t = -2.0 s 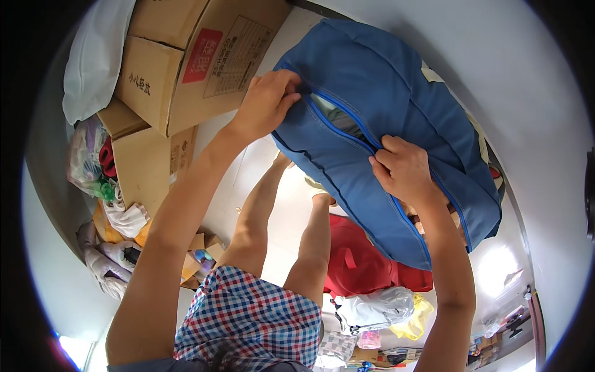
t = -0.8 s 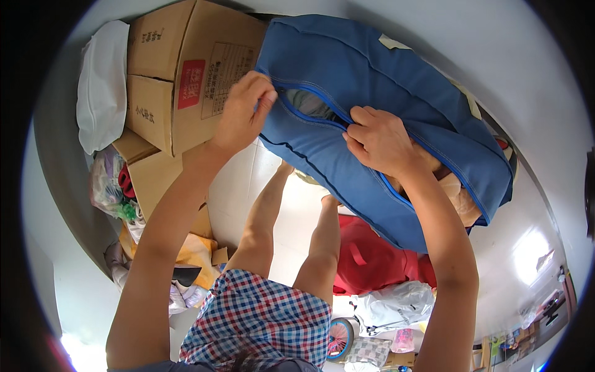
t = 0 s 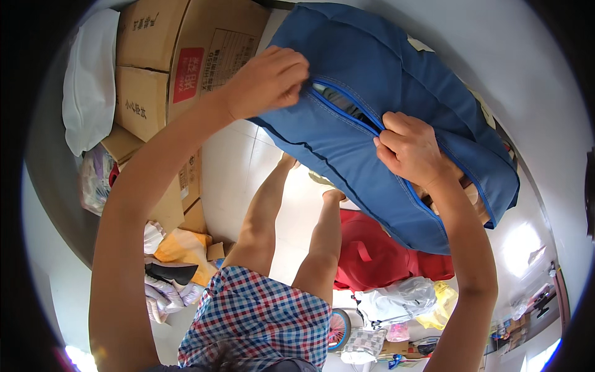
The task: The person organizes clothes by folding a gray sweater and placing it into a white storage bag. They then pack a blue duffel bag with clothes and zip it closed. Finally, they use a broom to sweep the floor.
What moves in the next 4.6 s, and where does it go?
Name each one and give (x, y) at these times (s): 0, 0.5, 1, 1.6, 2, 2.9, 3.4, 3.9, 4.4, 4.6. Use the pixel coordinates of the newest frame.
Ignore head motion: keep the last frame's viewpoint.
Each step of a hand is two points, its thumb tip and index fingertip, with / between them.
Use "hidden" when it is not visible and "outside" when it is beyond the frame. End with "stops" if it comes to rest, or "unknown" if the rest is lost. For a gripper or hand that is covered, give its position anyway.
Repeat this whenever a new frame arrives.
blue duffel bag: (386, 126) (386, 126) (384, 125) (383, 120) (384, 117) (370, 111) (369, 110) (372, 116) (366, 110) (365, 110)
left hand: (295, 90)/(306, 77) (339, 130)/(349, 113) (347, 113)/(355, 112) (352, 109)/(364, 104) (363, 99)/(373, 96) (378, 113)/(382, 98) (401, 114)/(409, 110) (399, 113)/(406, 103) (414, 113)/(424, 107) (415, 109)/(426, 98)
right hand: (382, 140)/(395, 147) (381, 139)/(394, 145) (386, 135)/(395, 140) (391, 111)/(394, 84) (401, 90)/(398, 76) (378, 71)/(384, 71) (354, 73)/(360, 71) (366, 67)/(365, 62) (340, 63)/(337, 53) (339, 53)/(337, 50)

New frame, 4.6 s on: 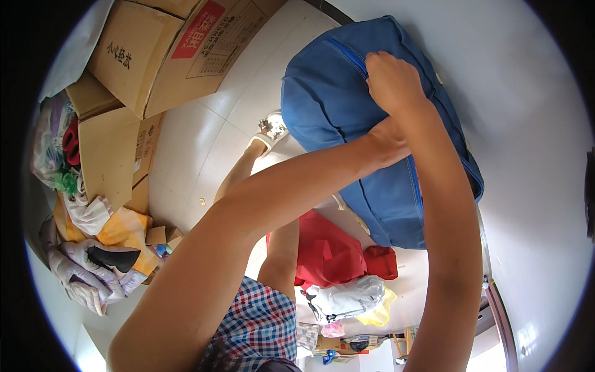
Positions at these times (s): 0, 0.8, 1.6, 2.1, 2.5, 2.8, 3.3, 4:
blue duffel bag: (381, 128) (378, 132) (395, 133) (402, 143) (404, 145) (404, 141) (401, 128) (414, 140)
left hand: (423, 140)/(431, 134) (414, 137)/(409, 135) (389, 118)/(402, 108) (412, 170)/(414, 160) (434, 163)/(417, 167) (432, 161)/(415, 167) (430, 151)/(413, 160) (441, 152)/(424, 154)
right hand: (377, 73)/(374, 69) (408, 104)/(404, 102) (415, 128)/(413, 121) (437, 144)/(438, 134) (435, 139)/(439, 135) (437, 131)/(434, 132) (425, 154)/(422, 156) (414, 166)/(416, 160)

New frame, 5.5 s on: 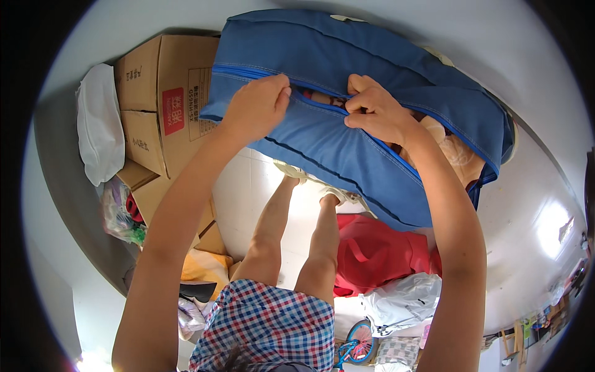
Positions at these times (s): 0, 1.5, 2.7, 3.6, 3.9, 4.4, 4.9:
blue duffel bag: (358, 112) (364, 109) (359, 93) (349, 106) (342, 104) (340, 106) (353, 105)
left hand: (285, 91)/(281, 95) (380, 142)/(384, 136) (379, 141)/(389, 132) (389, 134)/(397, 124) (392, 138)/(396, 127) (394, 133)/(396, 126) (378, 138)/(380, 129)
right hand: (351, 120)/(369, 118) (406, 142)/(408, 134) (403, 119)/(396, 100) (408, 121)/(403, 115) (361, 98)/(349, 86) (362, 105)/(356, 99) (403, 132)/(395, 122)

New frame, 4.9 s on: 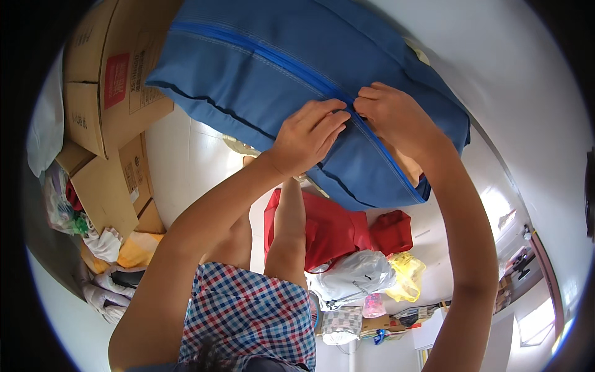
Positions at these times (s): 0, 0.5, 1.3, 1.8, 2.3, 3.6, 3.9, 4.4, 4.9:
blue duffel bag: (321, 88) (336, 96) (342, 105) (355, 109) (352, 104) (378, 115) (385, 123) (387, 122) (392, 127)
left hand: (343, 126)/(347, 118) (387, 168)/(389, 158) (410, 157)/(391, 156) (413, 135)/(393, 144) (340, 124)/(334, 114) (396, 160)/(393, 160) (401, 157)/(397, 157) (395, 151)/(391, 151) (384, 148)/(405, 138)
right hand: (368, 123)/(362, 112) (421, 137)/(421, 116) (405, 133)/(399, 129) (399, 156)/(399, 150) (400, 163)/(405, 162) (445, 188)/(447, 184) (420, 192)/(422, 182) (415, 170)/(414, 162) (431, 174)/(433, 174)

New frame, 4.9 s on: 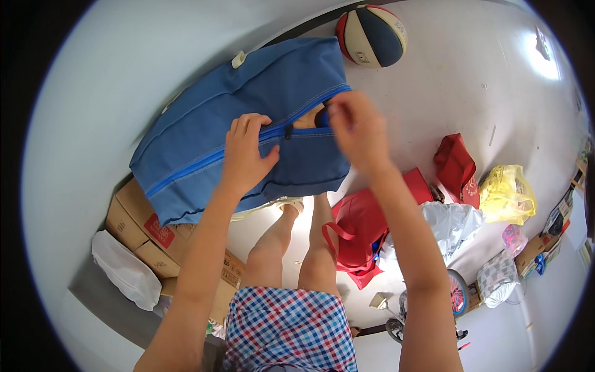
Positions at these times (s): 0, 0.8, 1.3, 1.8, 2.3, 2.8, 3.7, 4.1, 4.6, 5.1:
left hand: (272, 144)/(269, 124) (278, 137)/(279, 121) (278, 144)/(275, 124) (278, 141)/(277, 123) (272, 137)/(272, 127) (272, 135)/(271, 130) (254, 143)/(253, 138) (240, 150)/(235, 135) (180, 216)/(167, 218) (255, 206)/(259, 206)
right hand: (330, 112)/(335, 107) (287, 128)/(300, 118) (292, 133)/(297, 120) (288, 130)/(293, 127) (289, 127)/(299, 130) (285, 133)/(292, 131) (364, 106)/(369, 101) (388, 107)/(394, 110) (280, 107)/(276, 89) (256, 56)/(269, 52)

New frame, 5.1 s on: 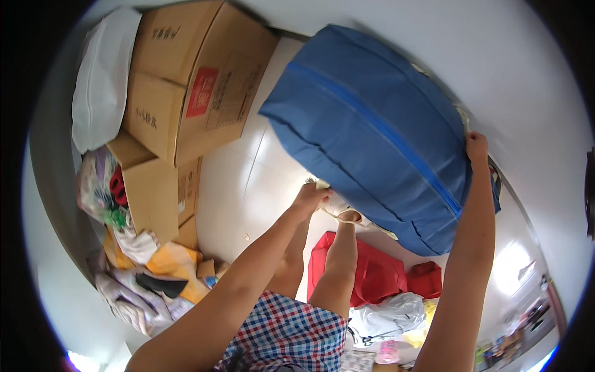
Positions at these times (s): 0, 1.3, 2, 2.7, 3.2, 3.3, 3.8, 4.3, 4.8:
blue duffel bag: (377, 139) (372, 152) (411, 171) stops
small open cardboard box of bottles: (211, 276) (211, 276) (211, 276) (211, 276) (211, 276) (211, 276) (212, 277) (210, 275) (220, 295)
left hand: (330, 190)/(329, 193) (368, 259)/(370, 253) (275, 360)/(278, 357) outside outside/(292, 370) (283, 361)/(285, 359) (225, 299)/(234, 297) (229, 293)/(232, 291) (240, 312)/(240, 308)
right hand: (462, 131)/(466, 138) (445, 164)/(448, 156) (424, 249)/(426, 248) (175, 317)/(179, 315) (222, 294)/(230, 287) (219, 282)/(228, 275) (212, 259)/(217, 251) (216, 266)/(216, 262) (221, 283)/(221, 279)

